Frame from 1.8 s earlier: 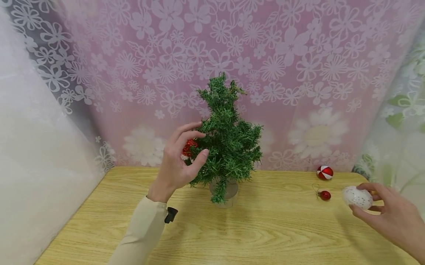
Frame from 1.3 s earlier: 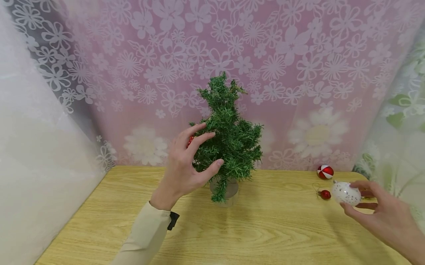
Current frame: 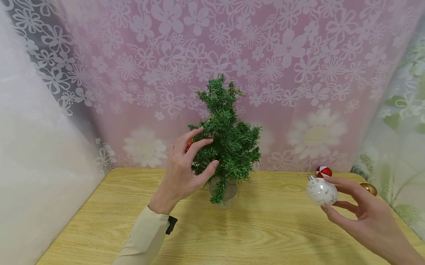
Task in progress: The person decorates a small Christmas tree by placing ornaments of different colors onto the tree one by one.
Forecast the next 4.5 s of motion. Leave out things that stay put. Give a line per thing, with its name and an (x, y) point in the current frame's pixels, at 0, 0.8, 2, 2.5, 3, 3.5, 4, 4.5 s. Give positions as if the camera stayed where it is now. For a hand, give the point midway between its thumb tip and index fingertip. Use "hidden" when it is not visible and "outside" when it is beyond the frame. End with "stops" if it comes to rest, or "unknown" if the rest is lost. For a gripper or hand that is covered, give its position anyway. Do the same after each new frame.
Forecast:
white speckled ball ornament: (322, 191) (303, 192) (274, 209) (270, 212) (273, 218) (279, 221) (277, 221) (275, 221)
left hand: (219, 151) (219, 153) (256, 208) (252, 206) (246, 200) (248, 204) (252, 205) (251, 208)
right hand: (327, 194) (310, 199) (281, 216) (274, 219) (269, 222) (268, 218) (259, 211) (263, 213)

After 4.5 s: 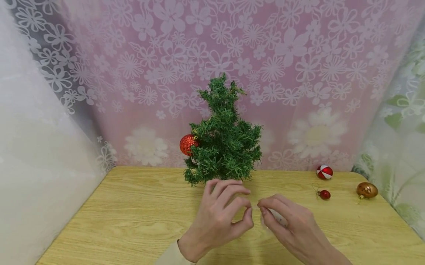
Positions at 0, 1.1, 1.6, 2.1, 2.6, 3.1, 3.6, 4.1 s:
white speckled ball ornament: (276, 219) (239, 189) (247, 176) (243, 182) (238, 184) stops
left hand: (252, 206) (234, 174) (239, 152) (239, 155) (241, 153) (247, 150) (245, 152) (240, 155)
right hand: (264, 211) (249, 172) (253, 148) (247, 158) (250, 160) (281, 163) (306, 167) (313, 175)

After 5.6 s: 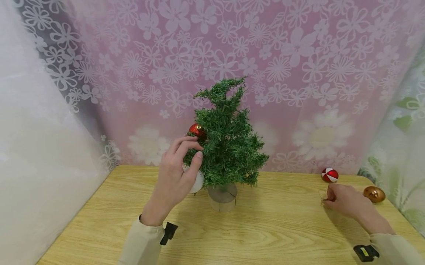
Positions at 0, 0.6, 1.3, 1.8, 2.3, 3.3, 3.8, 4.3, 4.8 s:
small shiny red ball ornament: hidden (333, 200) (325, 192) (319, 185) (314, 184) (307, 189) (299, 193) (286, 199) (275, 207)
left hand: (207, 152) (203, 151) (200, 144) (201, 149) (206, 155) (210, 168) (217, 177) (227, 186) (243, 197)
right hand: (330, 200) (331, 203) (324, 194) (317, 189) (315, 190) (311, 195) (303, 201) (291, 211) (281, 220)

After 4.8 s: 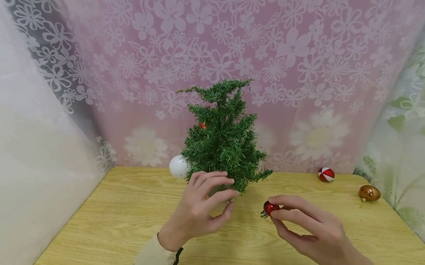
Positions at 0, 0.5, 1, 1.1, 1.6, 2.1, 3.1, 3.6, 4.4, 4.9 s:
small shiny red ball ornament: (271, 208) (266, 212) (267, 214) (269, 216) (277, 227) (276, 230) (241, 210) (236, 185) (234, 182) (234, 182)
left hand: (239, 198) (247, 204) (236, 202) (234, 201) (238, 204) (241, 206) (235, 188) (229, 162) (229, 160) (240, 156)
right hand: (278, 221) (273, 226) (271, 223) (271, 221) (270, 230) (262, 227) (261, 189) (254, 166) (246, 167) (257, 170)

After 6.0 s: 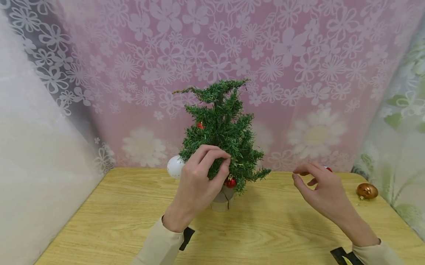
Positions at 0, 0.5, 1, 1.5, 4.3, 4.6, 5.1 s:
shiny bronze ball ornament: (367, 191) (367, 191) (367, 191) hidden hidden (348, 189) (325, 186)
left hand: (233, 160) (229, 160) (223, 160) (213, 159) (188, 152) (180, 156) (189, 173)
right hand: (297, 176) (313, 176) (325, 180) (338, 183) unknown

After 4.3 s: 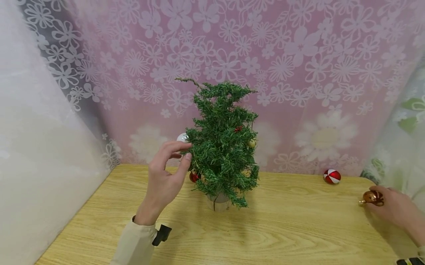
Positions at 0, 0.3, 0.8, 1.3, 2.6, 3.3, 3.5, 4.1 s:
shiny bronze ball ornament: hidden (360, 194) (337, 189) (322, 191) (292, 204) (277, 209) (275, 211) (272, 211)
left hand: (195, 151) (188, 155) (197, 172) (214, 179) (215, 182) (241, 208) (248, 213) (254, 219)

